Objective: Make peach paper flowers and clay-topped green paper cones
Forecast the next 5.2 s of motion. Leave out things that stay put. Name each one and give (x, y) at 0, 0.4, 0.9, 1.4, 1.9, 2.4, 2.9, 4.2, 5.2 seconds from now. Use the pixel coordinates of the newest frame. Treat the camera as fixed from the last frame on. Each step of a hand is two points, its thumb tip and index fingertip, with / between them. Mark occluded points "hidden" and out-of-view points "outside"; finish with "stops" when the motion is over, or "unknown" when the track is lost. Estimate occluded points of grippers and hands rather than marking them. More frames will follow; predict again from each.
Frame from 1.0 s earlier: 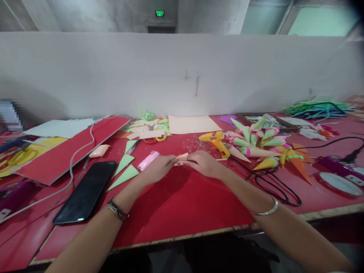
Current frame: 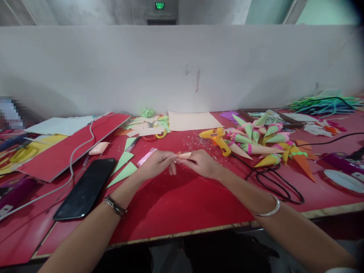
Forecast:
peach paper petal piece: (184, 155) (184, 156) (179, 154) (178, 154) (186, 157) (185, 156) (179, 157) (177, 156) (176, 154)
thin wooden stick: (199, 158) (190, 158) (225, 166) (215, 168) (205, 172) (209, 176) hidden hidden hidden
left hand: (179, 157)/(176, 170) (177, 146)/(177, 165) (176, 149)/(173, 166) (176, 150)/(168, 171) (177, 155)/(174, 163) (176, 151)/(175, 168) (175, 149)/(171, 166) (175, 150)/(172, 163) (173, 147)/(167, 159)
right hand: (179, 161)/(174, 163) (183, 157)/(177, 156) (182, 158)/(177, 158) (181, 159)/(177, 159) (183, 160)/(182, 172) (181, 161)/(182, 174) (179, 158)/(180, 166) (178, 158)/(178, 168) (180, 158)/(180, 160)

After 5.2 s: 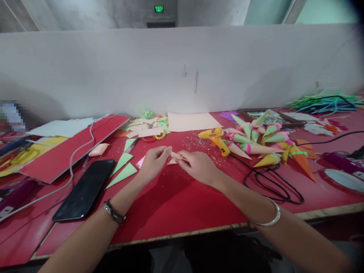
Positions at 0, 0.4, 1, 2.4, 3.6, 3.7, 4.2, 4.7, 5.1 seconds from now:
peach paper petal piece: (174, 155) (158, 140) (173, 153) (178, 149) (188, 146) (188, 148) (187, 153) (182, 153) (186, 154)
peach paper petal piece: (172, 162) (172, 162) (172, 162) (172, 162) (177, 160) (178, 159) (177, 161) (178, 163) (181, 157)
left hand: (171, 148)/(165, 160) (152, 139)/(153, 144) (167, 151)/(169, 152) (174, 154)/(172, 154) (176, 165)/(174, 159) (176, 162)/(176, 157) (172, 159)/(173, 161) (177, 160)/(177, 160) (179, 165)/(178, 152)
right hand: (178, 159)/(179, 161) (188, 152)/(181, 146) (181, 152)/(176, 145) (177, 159)/(175, 158) (192, 147)/(193, 148) (192, 148)/(193, 149) (191, 149)/(188, 148) (180, 157)/(179, 159) (186, 152)/(185, 152)

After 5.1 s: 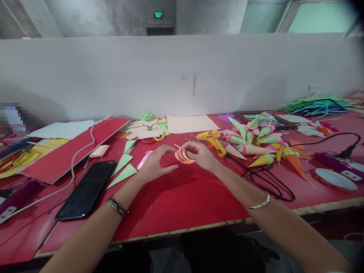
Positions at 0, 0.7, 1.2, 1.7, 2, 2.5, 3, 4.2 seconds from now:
peach paper petal piece: (179, 157) (180, 157) (179, 159) (179, 156) (175, 151) (172, 150) stops
yellow hot glue gun: (212, 138) (212, 138) (212, 138) (212, 138) (212, 138) (212, 138) (213, 127) (197, 144)
left hand: (177, 166)/(176, 153) (176, 161)/(175, 157) (177, 165)/(174, 162) (179, 165)/(178, 162) (173, 157)/(172, 157) (169, 156)/(166, 157) (166, 155)/(166, 155) (163, 154)/(165, 155)
right hand: (184, 153)/(183, 153) (184, 154)/(182, 153) (184, 155)/(182, 154) (185, 152)/(183, 151) (190, 142)/(187, 135) (214, 145)/(223, 145) (207, 140)/(213, 135) (198, 156)/(201, 153)

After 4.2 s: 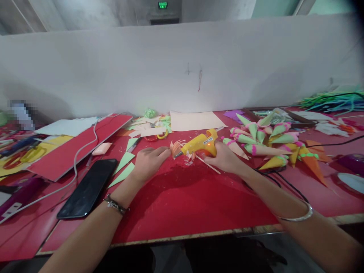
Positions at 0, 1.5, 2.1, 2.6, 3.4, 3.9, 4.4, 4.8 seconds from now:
peach paper petal piece: (190, 159) (190, 159) (190, 159) (190, 159) (190, 154) (192, 166) (192, 170) (192, 170)
peach paper petal piece: (176, 148) (174, 147) (175, 147) (174, 144) (174, 150) (183, 166) stops
yellow hot glue gun: (202, 143) (207, 139) (212, 135) (217, 134) stops
left hand: (165, 153)/(167, 155) (163, 152)/(165, 154) (163, 152)/(165, 154) (166, 152)/(165, 153) (168, 155)/(167, 154) (175, 168)/(174, 170) stops
right hand: (203, 156)/(206, 152) (210, 151)/(211, 149) (212, 147)/(216, 143) (218, 140)/(223, 134) (195, 154)/(193, 153) (196, 163)/(197, 165) (194, 166)/(196, 168) (193, 167)/(196, 170)

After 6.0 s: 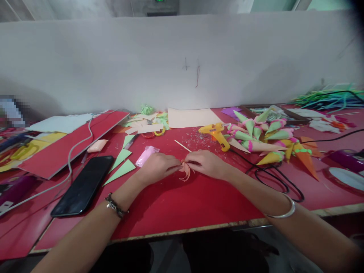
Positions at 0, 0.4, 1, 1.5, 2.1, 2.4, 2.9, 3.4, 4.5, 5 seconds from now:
peach paper petal piece: (187, 170) (185, 167) (186, 168) (186, 168) (184, 165) (184, 165) (184, 165) (185, 158) (188, 168) (188, 168)
left hand: (180, 167)/(176, 169) (179, 164)/(172, 170) (179, 166)/(174, 170) (178, 165)/(172, 170) (180, 165)/(172, 169) (180, 166)/(174, 168) (179, 166)/(174, 169) (183, 174)/(180, 144) (163, 147)/(159, 139) (129, 173)/(125, 165)
right hand: (186, 165)/(186, 168) (186, 165)/(187, 168) (186, 163)/(185, 166) (185, 164)/(184, 167) (186, 166)/(189, 169) (186, 166)/(184, 167) (186, 165)/(185, 167) (188, 160)/(187, 161) (188, 164)/(190, 166) (197, 150)/(209, 159)

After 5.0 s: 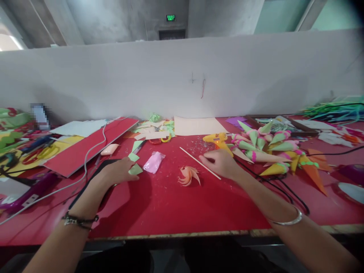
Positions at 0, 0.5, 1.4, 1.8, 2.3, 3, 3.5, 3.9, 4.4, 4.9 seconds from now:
yellow hot glue gun: (218, 140) (219, 141) (219, 131) (213, 136) (210, 139) stops
green paper cone: (134, 170) (132, 157) (176, 148) (175, 148) (181, 146) stops
left hand: (137, 175)/(134, 168) (132, 167)/(135, 167) (183, 155)/(177, 150) (180, 153)/(177, 154) (182, 153)/(182, 147) (181, 154)/(182, 150) (178, 153)/(180, 145) (175, 151)/(177, 144) stops
right hand: (201, 158)/(213, 167) (221, 144)/(231, 151) (220, 140)/(219, 138) (207, 150)/(214, 143) (207, 152)/(214, 146) (206, 152)/(213, 146) (206, 153)/(212, 149) (208, 155)/(211, 151) (212, 154)/(213, 151) (214, 150)/(216, 147)

